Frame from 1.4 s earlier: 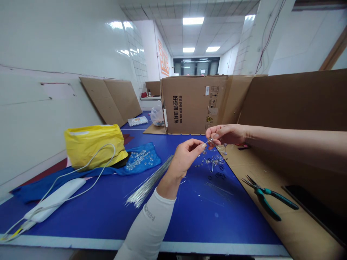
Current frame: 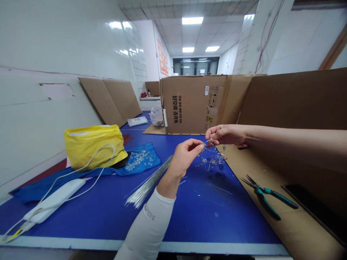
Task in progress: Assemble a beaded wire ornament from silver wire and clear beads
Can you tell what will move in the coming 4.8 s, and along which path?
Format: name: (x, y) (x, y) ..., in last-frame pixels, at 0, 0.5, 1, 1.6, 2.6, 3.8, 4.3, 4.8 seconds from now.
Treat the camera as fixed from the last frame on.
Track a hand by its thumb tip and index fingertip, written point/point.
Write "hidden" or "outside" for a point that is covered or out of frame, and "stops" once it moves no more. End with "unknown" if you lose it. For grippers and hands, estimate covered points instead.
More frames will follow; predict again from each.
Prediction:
right hand: (212, 139)/(207, 139) (223, 139)/(207, 135) (223, 137)/(205, 133) (227, 137)/(207, 134) (216, 135)/(207, 132) (215, 136)/(205, 132) (214, 136)/(205, 132) (220, 140)/(206, 135)

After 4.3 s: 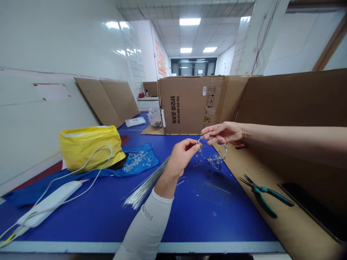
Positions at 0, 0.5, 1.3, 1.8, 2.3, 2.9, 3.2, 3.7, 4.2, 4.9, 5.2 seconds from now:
silver wire ornament with clear beads: (213, 149) (211, 150) (210, 150) (210, 151) (210, 152) (208, 154) (208, 153) (207, 153) (205, 152) stops
left hand: (202, 145)/(202, 145) (202, 145)/(201, 145) (202, 146)/(202, 146) (201, 146)/(201, 147) (200, 146)/(201, 146) (201, 145)/(200, 147) (199, 145)/(199, 146) (199, 144)/(198, 146) (197, 143)/(196, 145) (196, 143)/(194, 143) (195, 142)/(193, 143)
right hand: (211, 136)/(203, 132) (218, 140)/(204, 135) (210, 139)/(203, 138) (211, 139)/(205, 139) (215, 139)/(205, 139) (218, 150)/(210, 148) (216, 144)/(213, 145) (212, 142)/(213, 144) (209, 139)/(207, 143) (205, 136)/(205, 140) (204, 137)/(205, 141)

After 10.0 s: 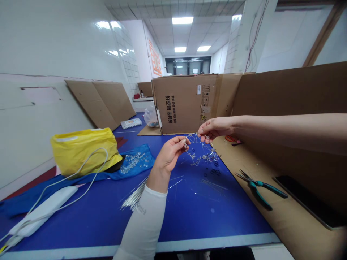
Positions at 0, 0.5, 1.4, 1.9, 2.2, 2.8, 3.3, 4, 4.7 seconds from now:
right hand: (198, 135)/(199, 137) (197, 135)/(199, 137) (198, 139)/(198, 144) (206, 160)/(200, 156) (207, 155)/(204, 153) (209, 158)/(204, 153) (203, 156)/(202, 149) (205, 156)/(202, 150) (210, 149)/(208, 147)

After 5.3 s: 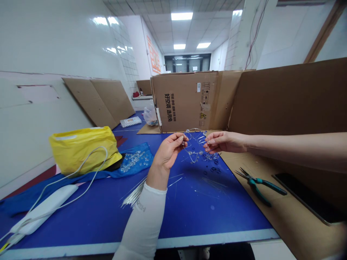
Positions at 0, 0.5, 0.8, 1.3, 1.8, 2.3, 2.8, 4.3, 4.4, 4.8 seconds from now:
right hand: (209, 143)/(207, 141) (205, 136)/(203, 138) (203, 133)/(202, 135) (201, 134)/(199, 133) (197, 132)/(199, 132) (200, 132)/(200, 131) (201, 131)/(198, 131) (197, 134)/(199, 138) stops

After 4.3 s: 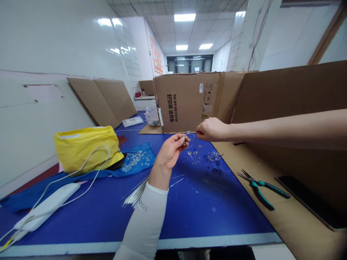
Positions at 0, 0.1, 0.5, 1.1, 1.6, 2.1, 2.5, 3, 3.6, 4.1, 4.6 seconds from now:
right hand: (199, 135)/(202, 139) (198, 135)/(201, 139) (198, 136)/(200, 139) (198, 136)/(200, 139) (197, 137)/(198, 136) (198, 136)/(199, 136) (201, 140)/(198, 139) (204, 137)/(199, 134) (202, 136)/(197, 129) (198, 136)/(197, 137) (200, 136)/(198, 134)

